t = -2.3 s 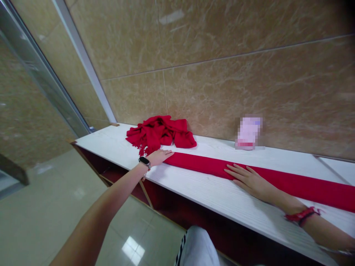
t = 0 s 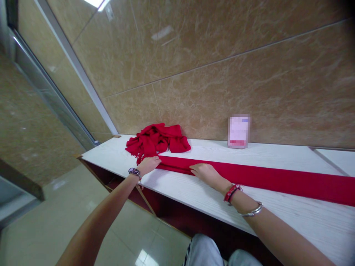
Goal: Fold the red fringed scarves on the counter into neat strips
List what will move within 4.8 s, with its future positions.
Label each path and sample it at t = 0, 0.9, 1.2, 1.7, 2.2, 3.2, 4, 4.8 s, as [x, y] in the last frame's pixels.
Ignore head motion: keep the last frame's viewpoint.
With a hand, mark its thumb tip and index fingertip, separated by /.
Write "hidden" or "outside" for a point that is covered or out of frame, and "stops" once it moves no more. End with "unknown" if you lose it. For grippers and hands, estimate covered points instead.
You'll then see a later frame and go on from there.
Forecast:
long red fringed scarf: [244, 176] [242, 175] [243, 176] [243, 176] [251, 175] [251, 174] [250, 173] [244, 172]
left hand: [157, 163]/[159, 164] [156, 165]/[159, 165] [155, 167]/[158, 167] [162, 166]/[166, 167] [181, 170]/[185, 163] [203, 171]/[205, 172] [201, 177]/[211, 175] [233, 174]/[240, 170]
right hand: [193, 171]/[191, 170] [190, 174]/[190, 175] [190, 174]/[189, 175] [191, 176]/[188, 176] [221, 177]/[218, 179] [224, 173]/[226, 177] [229, 182]/[220, 180] [263, 184]/[255, 184]

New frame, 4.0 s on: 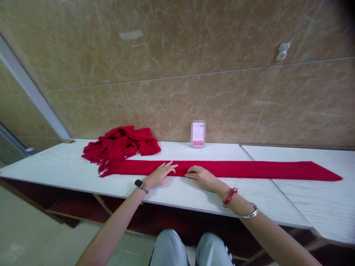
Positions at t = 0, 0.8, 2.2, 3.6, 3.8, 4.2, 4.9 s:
long red fringed scarf: [205, 168] [204, 167] [205, 167] [200, 166] [196, 166] stops
left hand: [168, 177]/[177, 174] [194, 169]/[199, 166] [197, 174]/[202, 175] [220, 180]/[230, 177] [220, 179]/[229, 177] [236, 172]/[235, 174] [244, 175]/[248, 172]
right hand: [191, 177]/[185, 177] [213, 174]/[208, 175] [214, 173]/[213, 177] [239, 175]/[235, 175] [248, 174]/[240, 170] [260, 175]/[252, 172] [262, 175]/[256, 174]

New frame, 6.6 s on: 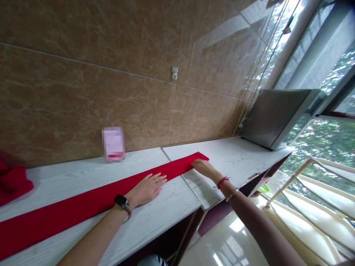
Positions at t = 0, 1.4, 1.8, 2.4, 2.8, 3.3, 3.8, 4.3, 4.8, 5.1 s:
long red fringed scarf: [111, 195] [118, 192] [117, 192] stops
left hand: [161, 188]/[168, 181] [193, 173]/[194, 168] [192, 173]/[194, 169] [191, 173]/[195, 169] [192, 173]/[194, 169] [191, 176]/[190, 169] [121, 192]/[123, 180] unknown
right hand: [194, 166]/[192, 167] [200, 164]/[198, 166] [206, 161]/[201, 161] [202, 160]/[199, 156] [196, 158]/[193, 152] [198, 160]/[195, 156] [153, 168]/[150, 161] [143, 186]/[138, 179] [193, 163]/[188, 160] [201, 158]/[199, 155]

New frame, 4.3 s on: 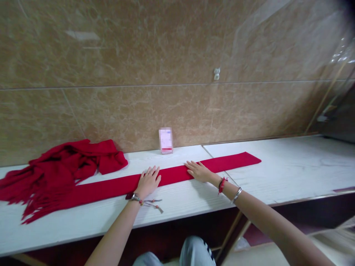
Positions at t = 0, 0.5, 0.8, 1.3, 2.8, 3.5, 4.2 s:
right hand: [190, 172]/[185, 167] [238, 161]/[232, 158] [250, 156]/[247, 153] [176, 175]/[172, 168] [228, 168]/[222, 166] [227, 166]/[227, 167] [231, 168]/[227, 170]

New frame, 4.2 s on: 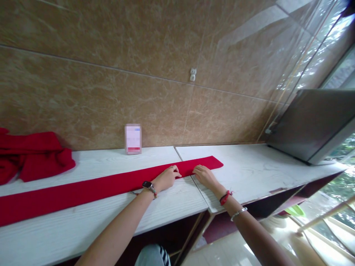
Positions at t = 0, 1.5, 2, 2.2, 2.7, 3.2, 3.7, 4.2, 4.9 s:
long red fringed scarf: [131, 181] hidden [132, 179] [128, 180] [117, 187] [138, 177] [141, 167] [134, 167] [130, 167]
left hand: [175, 176]/[182, 178] [176, 180]/[179, 172] [178, 181]/[181, 174] [174, 178]/[177, 171] [119, 186]/[123, 176] [126, 186]/[130, 175] [138, 170]/[140, 163] [156, 179]/[155, 176] [145, 184]/[148, 172]

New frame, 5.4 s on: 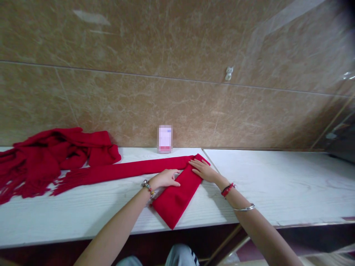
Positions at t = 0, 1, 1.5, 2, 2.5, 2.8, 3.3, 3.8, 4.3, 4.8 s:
long red fringed scarf: [163, 164] [162, 165] [162, 165] [163, 164] [164, 169] stops
left hand: [180, 186]/[181, 173] [178, 214]/[188, 203] [162, 173]/[166, 168] [165, 180]/[168, 170] [154, 185]/[160, 176] [149, 183]/[154, 176] [196, 188]/[197, 181] [188, 182]/[192, 176] [188, 187]/[191, 182] [186, 187]/[187, 177]
right hand: [194, 168]/[189, 160] [191, 170]/[185, 163] [188, 173]/[183, 166] [197, 163]/[197, 155] [200, 163]/[195, 165] [201, 163]/[194, 165] [196, 160]/[194, 153] [194, 163]/[193, 154] [198, 164]/[194, 158] [201, 169]/[197, 164]

